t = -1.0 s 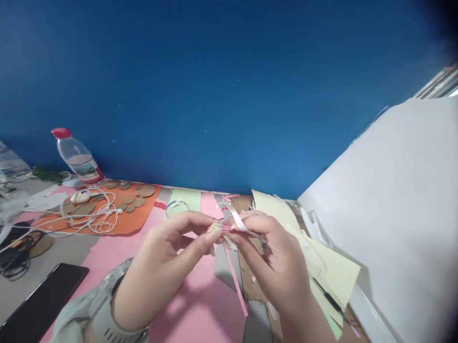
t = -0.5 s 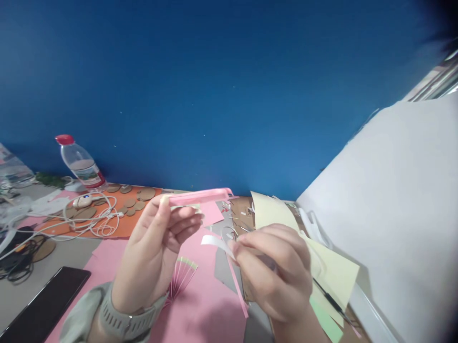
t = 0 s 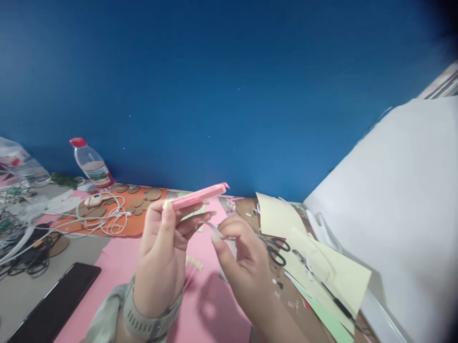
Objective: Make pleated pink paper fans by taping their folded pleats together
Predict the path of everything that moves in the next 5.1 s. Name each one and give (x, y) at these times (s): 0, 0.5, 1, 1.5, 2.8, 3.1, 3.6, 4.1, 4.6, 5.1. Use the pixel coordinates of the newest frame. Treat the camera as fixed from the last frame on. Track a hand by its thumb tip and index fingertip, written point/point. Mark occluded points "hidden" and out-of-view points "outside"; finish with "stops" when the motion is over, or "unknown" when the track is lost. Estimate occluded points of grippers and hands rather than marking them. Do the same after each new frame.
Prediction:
folded pink pleated paper: (197, 196) (215, 218) (219, 210) (224, 211) (236, 222) (233, 221) (231, 222) (224, 220) stops
white tape strip: (215, 231) (236, 224) (226, 224) (216, 224) (220, 233) (219, 229) (217, 230) (218, 225) (218, 226) hidden
left hand: (169, 205)/(180, 205) (188, 218)/(197, 221) (195, 210)/(203, 211) (199, 209)/(204, 212) (212, 222)/(224, 227) (211, 220)/(224, 222) (212, 218)/(223, 223) (215, 218)/(221, 223) (214, 216)/(221, 226) (215, 218)/(224, 224)
right hand: (215, 240)/(219, 247) (219, 228)/(227, 224) (227, 237)/(215, 229) (231, 232)/(219, 230) (231, 236)/(222, 238) (232, 233)/(223, 235) (228, 235)/(217, 234) (229, 227)/(222, 228) (229, 230)/(220, 229) (227, 226)/(222, 228)

